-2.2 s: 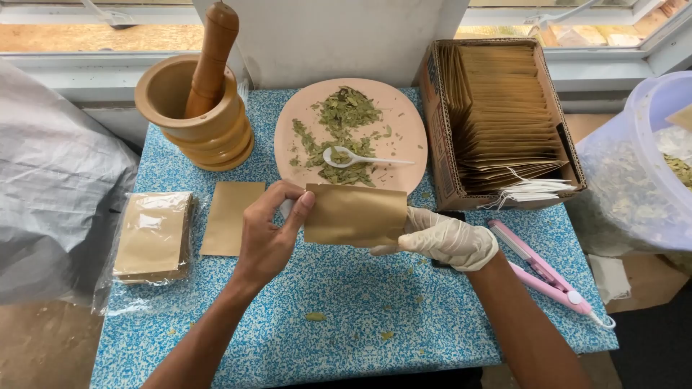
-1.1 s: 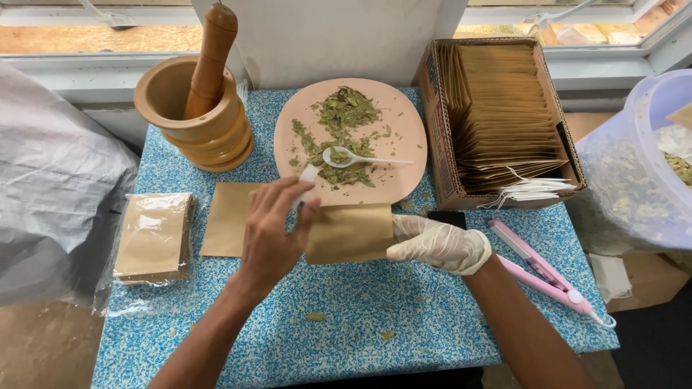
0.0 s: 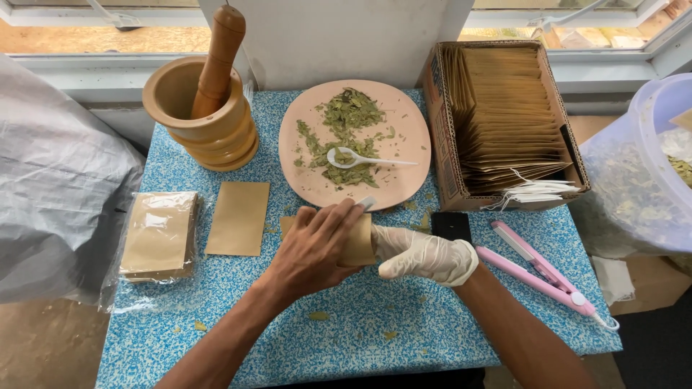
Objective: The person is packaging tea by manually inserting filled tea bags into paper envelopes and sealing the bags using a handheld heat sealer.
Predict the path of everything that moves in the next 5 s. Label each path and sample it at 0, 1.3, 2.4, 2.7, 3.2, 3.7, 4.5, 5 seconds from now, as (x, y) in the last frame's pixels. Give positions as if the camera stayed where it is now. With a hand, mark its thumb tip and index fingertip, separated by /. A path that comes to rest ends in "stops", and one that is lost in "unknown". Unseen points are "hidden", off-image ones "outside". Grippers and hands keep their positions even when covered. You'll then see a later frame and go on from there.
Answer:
brown paper envelope: (330, 240) (325, 237) (315, 221) stops
white filled tea bag: (364, 204) (381, 195) (382, 194) (376, 201) (373, 202) (373, 202) (372, 206) (369, 209)
left hand: (365, 262)/(365, 210) (361, 263)/(357, 207) (362, 237)/(333, 187) (363, 236)/(331, 185) (363, 236)/(327, 183) (364, 234)/(327, 181) (367, 241)/(336, 187) (364, 244)/(340, 188)
right hand: (372, 271)/(343, 238) (383, 191)/(392, 192) (375, 197)/(392, 175) (367, 205)/(382, 180) (365, 209)/(377, 187) stops

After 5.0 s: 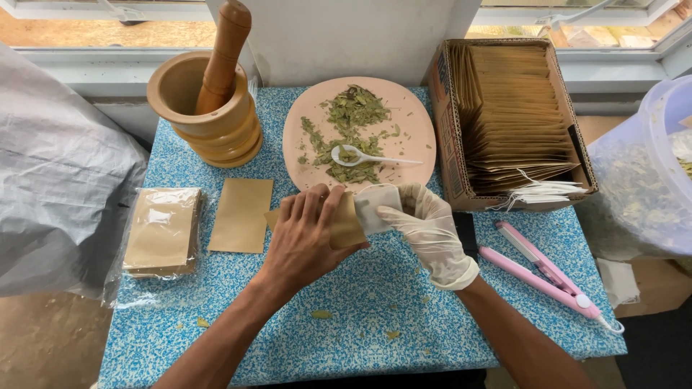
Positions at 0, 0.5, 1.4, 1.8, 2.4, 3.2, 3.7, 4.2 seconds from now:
white filled tea bag: (373, 209) (370, 216) (373, 228) (373, 229) (374, 228) (373, 228) (373, 221) (371, 219)
left hand: (367, 243)/(344, 187) (368, 248)/(349, 191) (369, 260)/(355, 194) (371, 260)/(354, 193) (371, 259)/(357, 194) (372, 257)/(356, 195) (371, 251)/(355, 192) (371, 250)/(353, 191)
right hand: (369, 207)/(381, 190) (369, 206)/(379, 182) (368, 212)/(364, 208) (368, 212)/(365, 210) (368, 214)/(367, 202) (366, 219)/(366, 213) (367, 217)/(374, 197) (368, 225)/(376, 206)

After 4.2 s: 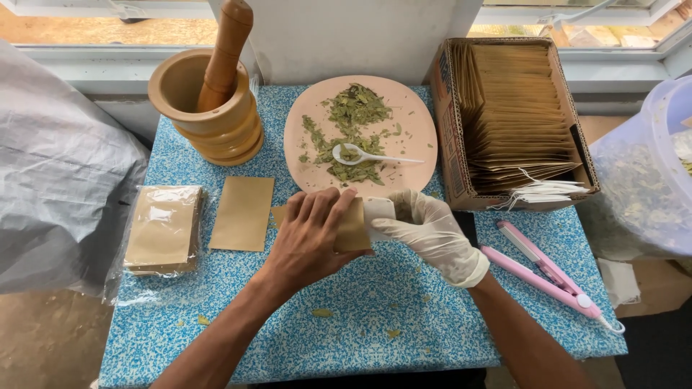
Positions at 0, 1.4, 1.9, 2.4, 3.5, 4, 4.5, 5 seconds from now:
brown paper envelope: (323, 225) (328, 227) (336, 235) (335, 234) (330, 229) (329, 227) stops
left hand: (373, 249)/(356, 189) (376, 253)/(362, 192) (382, 265)/(376, 205) (378, 264)/(376, 203) (375, 260)/(359, 191) (375, 260)/(360, 189) (367, 259)/(352, 186) (364, 265)/(358, 192)
right hand: (370, 223)/(378, 205) (371, 229)/(374, 218) (364, 232)/(367, 215) (371, 213)/(372, 206) (369, 215)/(370, 214) (379, 227)/(373, 224) (368, 258)/(370, 207) (357, 285)/(347, 224)

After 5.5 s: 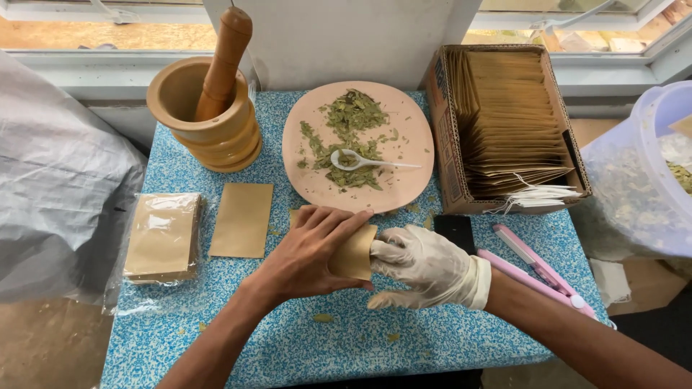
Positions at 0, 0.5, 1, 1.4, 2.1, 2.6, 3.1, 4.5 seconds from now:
brown paper envelope: (337, 246) (343, 252) (345, 253) (351, 258) (353, 259) (355, 262) (354, 258) (350, 252)
left hand: (369, 292)/(370, 216) (372, 304)/(373, 220) (372, 300)/(373, 224) (372, 295)/(375, 232) (377, 291)/(379, 235) (378, 294)/(381, 238) (375, 288)/(381, 230) (376, 287)/(372, 221)
right hand: (374, 300)/(363, 255) (353, 309)/(360, 272) (359, 315)/(373, 282) (362, 322)/(382, 284) (363, 320)/(381, 279) (366, 323)/(391, 283) (373, 316)/(388, 281) (377, 308)/(373, 261)

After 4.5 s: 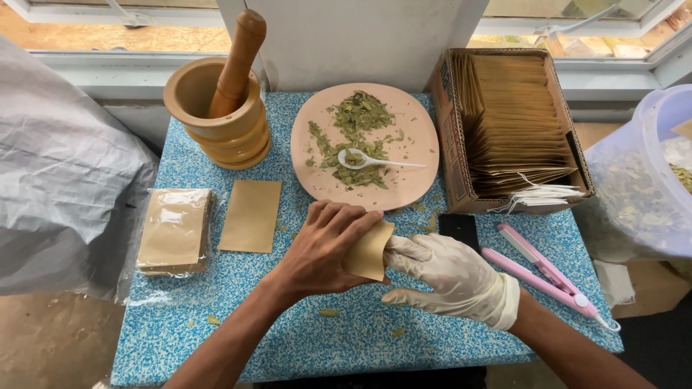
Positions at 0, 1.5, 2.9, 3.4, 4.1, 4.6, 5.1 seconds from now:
brown paper envelope: (357, 246) (347, 228) (356, 233) (352, 236) (356, 244) (357, 241) (360, 234)
left hand: (382, 281)/(379, 216) (380, 260)/(366, 191) (363, 218)/(352, 208) (356, 209)/(348, 212) (356, 219)/(350, 221) (355, 217)/(347, 218) (347, 208)/(341, 211)
right hand: (383, 301)/(379, 255) (386, 239)/(393, 217) (346, 239)/(356, 231) (348, 231)/(352, 224) (352, 220)/(360, 217) (357, 217)/(363, 214) (363, 215)/(370, 212)

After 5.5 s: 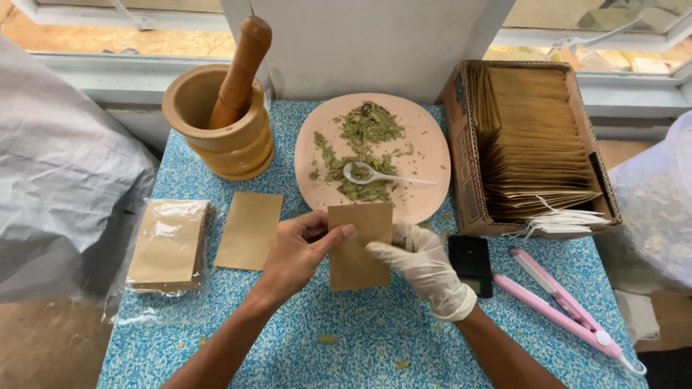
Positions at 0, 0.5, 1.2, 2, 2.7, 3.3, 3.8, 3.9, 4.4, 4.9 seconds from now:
brown paper envelope: (360, 246) (361, 230) (375, 255) (384, 275) (378, 263) (375, 260) (373, 258) (373, 256) (373, 255) (373, 261)
pink handheld heat sealer: (566, 309) (566, 309) (566, 309) (566, 309) (566, 309) (566, 309) (566, 309) (566, 309) (558, 304) (514, 283)
left hand: (350, 232)/(348, 231) (355, 228)/(349, 231) (366, 245)/(363, 252) (369, 248)/(367, 255) (358, 236)/(359, 238) (358, 237)/(359, 235) (356, 236)/(358, 241) (356, 235)/(360, 238) (356, 234)/(358, 237) (359, 239)/(359, 243)
right hand: (351, 244)/(360, 231) (350, 250)/(357, 237) (365, 242)/(371, 228) (382, 244)/(388, 239) (381, 234)/(386, 230) (377, 235)/(382, 229) (459, 271)/(457, 241) (487, 282)/(497, 243) (525, 305)/(551, 269) (483, 287)/(503, 238)

